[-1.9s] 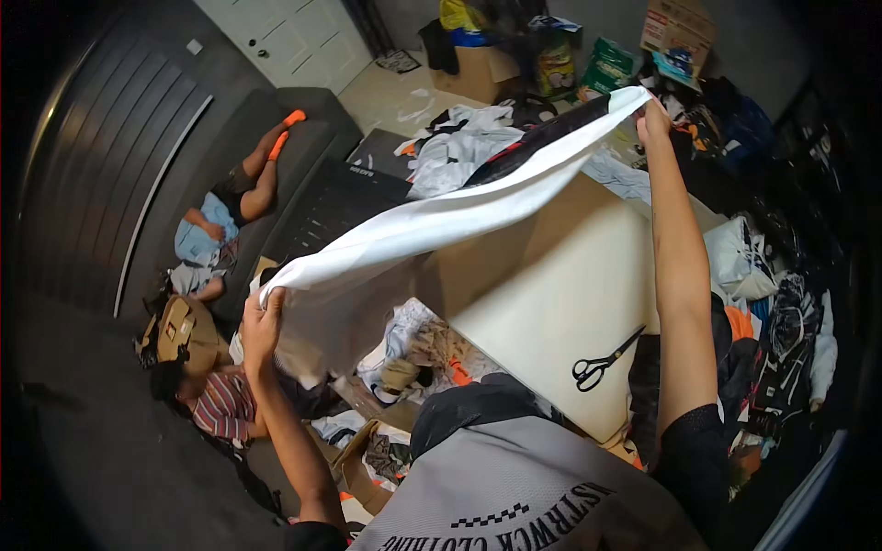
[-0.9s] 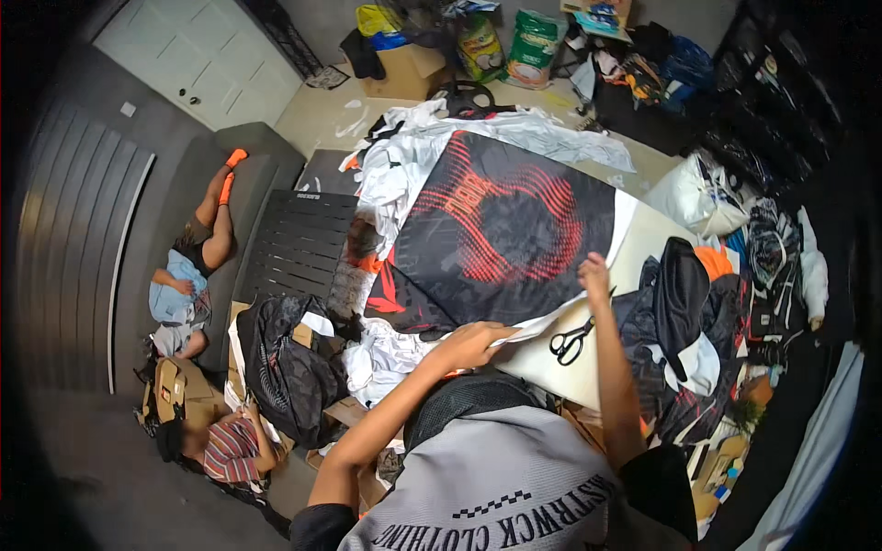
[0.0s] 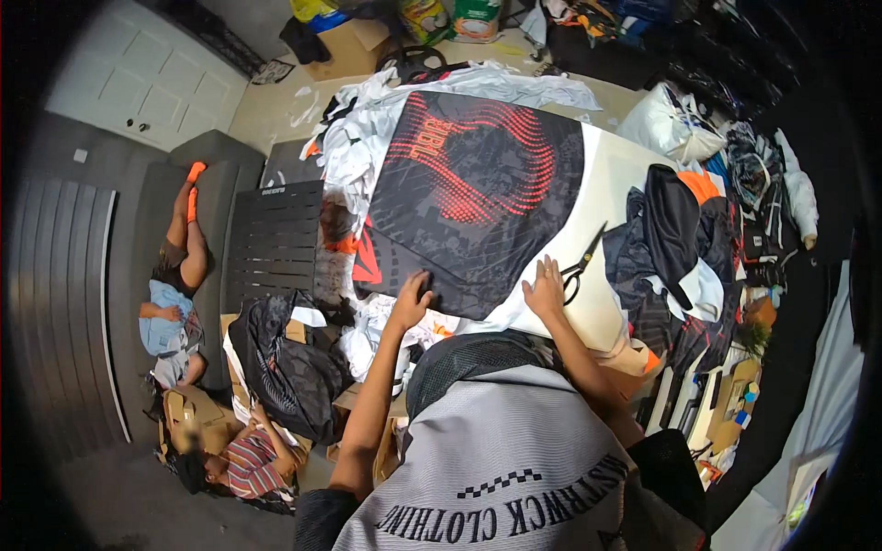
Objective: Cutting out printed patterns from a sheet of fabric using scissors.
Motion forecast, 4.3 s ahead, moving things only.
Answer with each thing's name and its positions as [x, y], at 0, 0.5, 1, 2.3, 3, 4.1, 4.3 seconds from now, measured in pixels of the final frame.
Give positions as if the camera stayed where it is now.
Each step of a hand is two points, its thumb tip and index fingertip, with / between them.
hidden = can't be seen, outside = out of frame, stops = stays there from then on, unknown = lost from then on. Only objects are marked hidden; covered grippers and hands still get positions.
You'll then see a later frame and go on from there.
black and red printed fabric sheet: [475, 204] [470, 204] [463, 202] [467, 187] [470, 191] [462, 186] [462, 186]
black tailor scissors: [580, 267] [580, 267] [580, 267] [580, 267] [589, 286] [563, 218] [564, 217]
left hand: [430, 293]/[427, 270] [429, 286]/[424, 261] [430, 291]/[428, 268] [417, 296]/[408, 270] [418, 315]/[411, 285] [418, 317]/[410, 288] [427, 336]/[419, 318]
right hand: [527, 283]/[537, 260] [544, 214]/[562, 194] [507, 290]/[510, 260] [597, 248]/[591, 241] [571, 314]/[583, 304] [554, 241]/[562, 237] [556, 246]/[568, 241]

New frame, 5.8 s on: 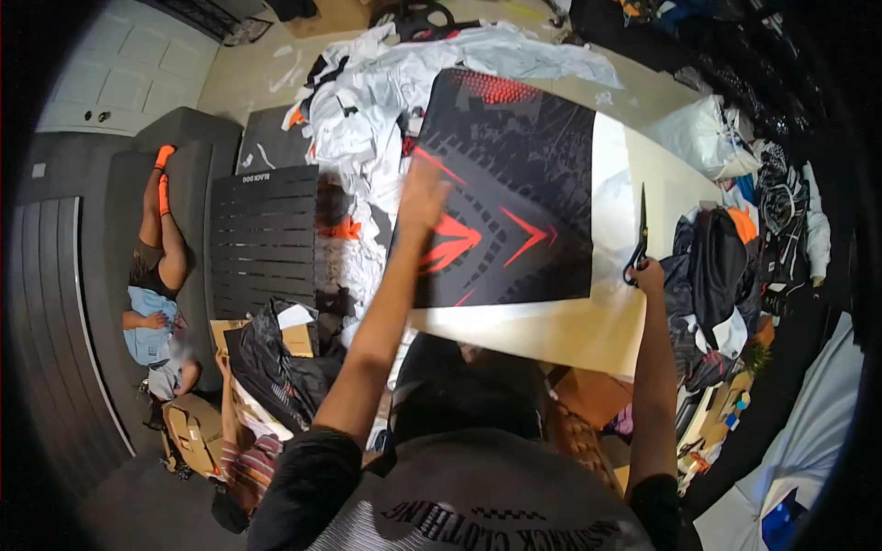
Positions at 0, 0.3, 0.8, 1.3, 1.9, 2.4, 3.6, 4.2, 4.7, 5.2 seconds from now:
black tailor scissors: [642, 242] [644, 245] [645, 250] [650, 267] stops
left hand: [444, 190]/[436, 166] [318, 255]/[312, 247] [434, 257]/[422, 228] [427, 308]/[406, 287] [423, 288]/[395, 262] [422, 304]/[388, 276] [529, 307]/[539, 280] [485, 320]/[479, 294] [516, 324]/[521, 295] [522, 292]/[524, 274]
right hand: [630, 271]/[642, 272] [630, 271]/[641, 272] [628, 274]/[637, 280] [614, 280]/[628, 261] [585, 267]/[599, 244] [581, 284]/[597, 260] [586, 292]/[600, 271] [587, 293]/[597, 271] [590, 293]/[601, 270] [584, 300]/[596, 277]

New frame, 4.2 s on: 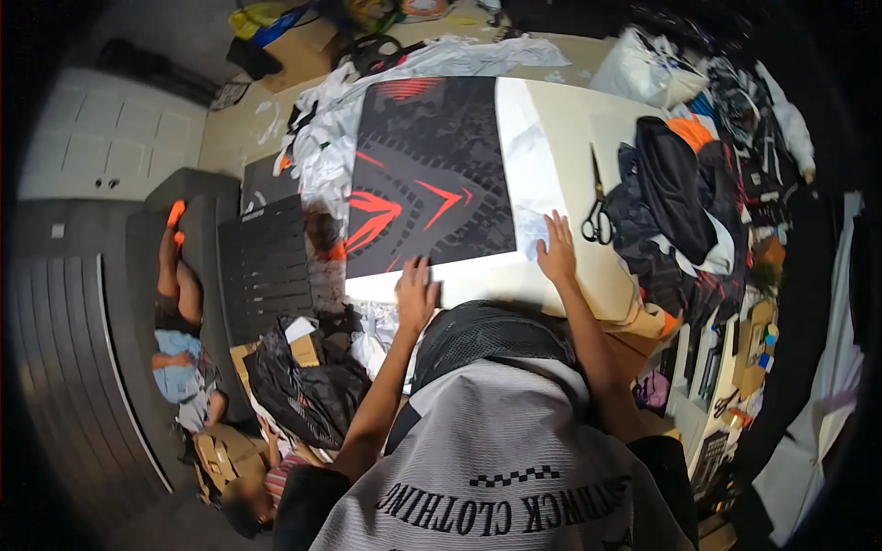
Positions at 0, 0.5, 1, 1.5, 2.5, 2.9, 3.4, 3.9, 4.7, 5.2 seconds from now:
black tailor scissors: [598, 201] [598, 201] [598, 201] [598, 201] [598, 201] [598, 201] [598, 201] [598, 201] [598, 198] [577, 217]
left hand: [438, 284]/[427, 260] [469, 283]/[467, 255] [466, 251]/[467, 235] [477, 236]/[475, 206] [474, 249]/[447, 219] [476, 248]/[446, 220] [477, 249]/[444, 221] [450, 263]/[420, 236] [447, 261]/[418, 234] [442, 256]/[417, 232]
right hand: [540, 243]/[544, 218] [544, 242]/[548, 216] [539, 250]/[543, 223] [542, 251]/[546, 224] [478, 154]/[483, 131] [465, 138]/[472, 115] [470, 139]/[479, 115] [515, 188]/[520, 164] [587, 231]/[601, 218] [564, 237]/[561, 234]

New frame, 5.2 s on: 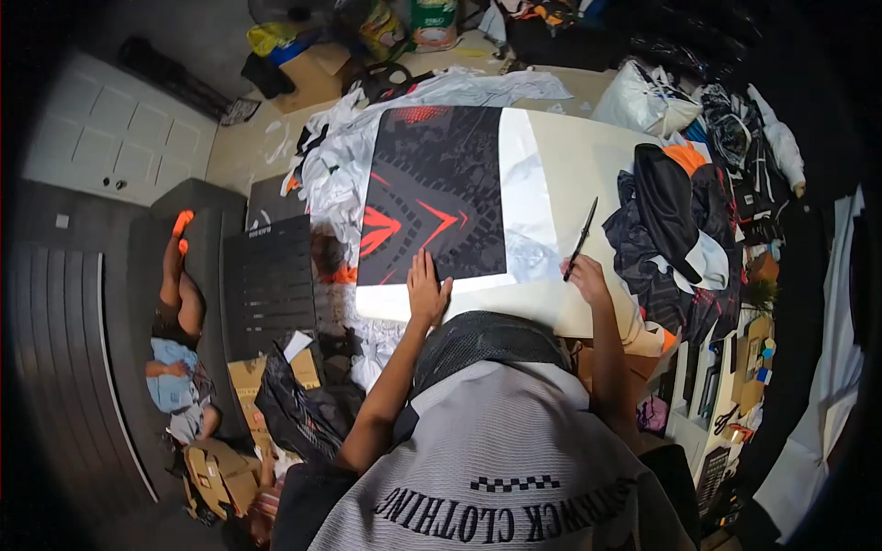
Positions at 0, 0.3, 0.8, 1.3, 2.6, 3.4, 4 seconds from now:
black tailor scissors: [580, 241] [540, 248] [531, 225] [529, 231] stops
left hand: [450, 278]/[427, 254] [452, 289]/[431, 266] [450, 296]/[434, 271] [460, 341]/[464, 340] [447, 275]/[452, 276] [540, 445]/[556, 446] [603, 461]/[625, 463]
right hand: [567, 260]/[565, 258] [538, 273]/[535, 274] [523, 253]/[533, 253] [521, 259]/[533, 255] stops

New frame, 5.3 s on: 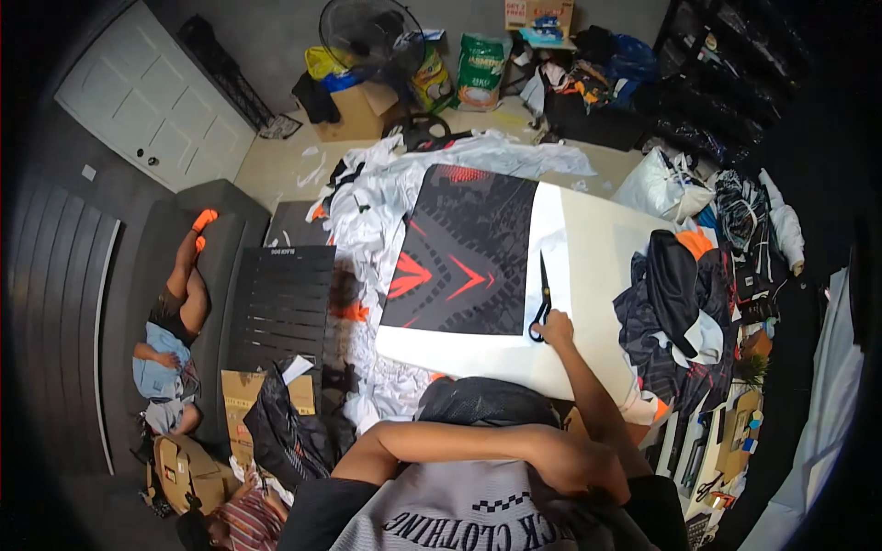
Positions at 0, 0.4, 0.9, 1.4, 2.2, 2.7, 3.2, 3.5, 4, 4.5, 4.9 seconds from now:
black tailor scissors: [544, 300] [545, 300] [545, 299] [545, 300] [552, 298] [576, 297] [595, 301] stops
left hand: [581, 498]/[600, 509] [601, 503]/[610, 507] [570, 494]/[571, 499] [527, 439]/[526, 447] [442, 346]/[436, 323] [472, 339]/[471, 311] [483, 343]/[482, 316] [473, 335]/[470, 309] [467, 335]/[453, 307] [464, 339]/[439, 310] [456, 339]/[427, 313]
right hand: [534, 329]/[550, 326] [535, 329]/[551, 325] [535, 330]/[551, 325] [537, 330]/[551, 328] [552, 329]/[558, 327] [582, 324]/[588, 316] [542, 300]/[552, 276] [529, 312]/[538, 288] [483, 314]/[491, 285] [495, 318]/[505, 287] [542, 342]/[554, 318]

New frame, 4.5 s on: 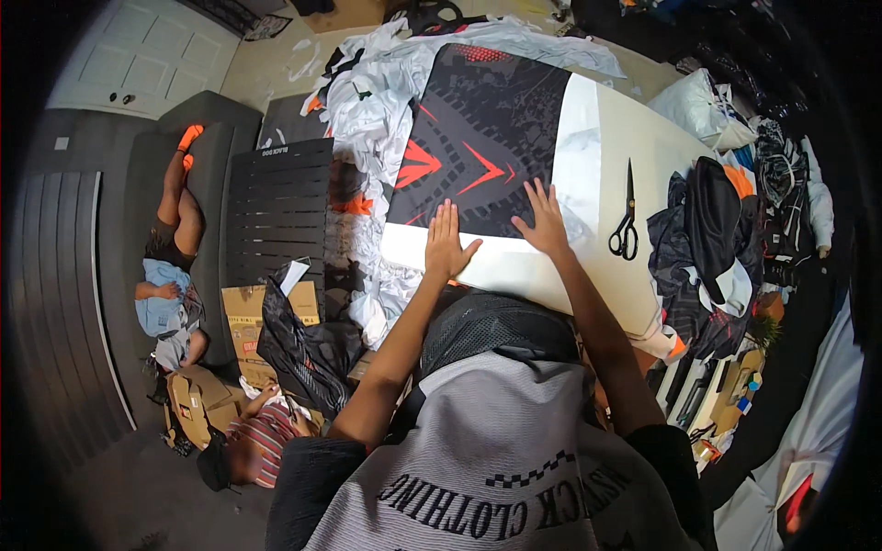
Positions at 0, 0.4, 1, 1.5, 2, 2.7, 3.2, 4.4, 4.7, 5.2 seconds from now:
black and red printed fabric sheet: [491, 145] [500, 151] [502, 150] [500, 149] [496, 144] [500, 148] [498, 147] [518, 146] stops
left hand: [480, 241]/[452, 208] [471, 242]/[439, 211] [461, 254]/[436, 225] [456, 258]/[442, 233] [491, 222]/[485, 194] [484, 226]/[479, 196] [542, 253]/[555, 227] [586, 264]/[591, 254] [571, 268]/[575, 266] [409, 199]/[391, 174]
right hand: [517, 220]/[529, 186] [566, 252]/[581, 227] [603, 252]/[614, 233] [570, 233]/[574, 208] [564, 256]/[574, 231] [565, 252]/[577, 231] [561, 245]/[572, 239] [623, 124]/[623, 106] [574, 219]/[573, 197] [570, 243]/[575, 220]

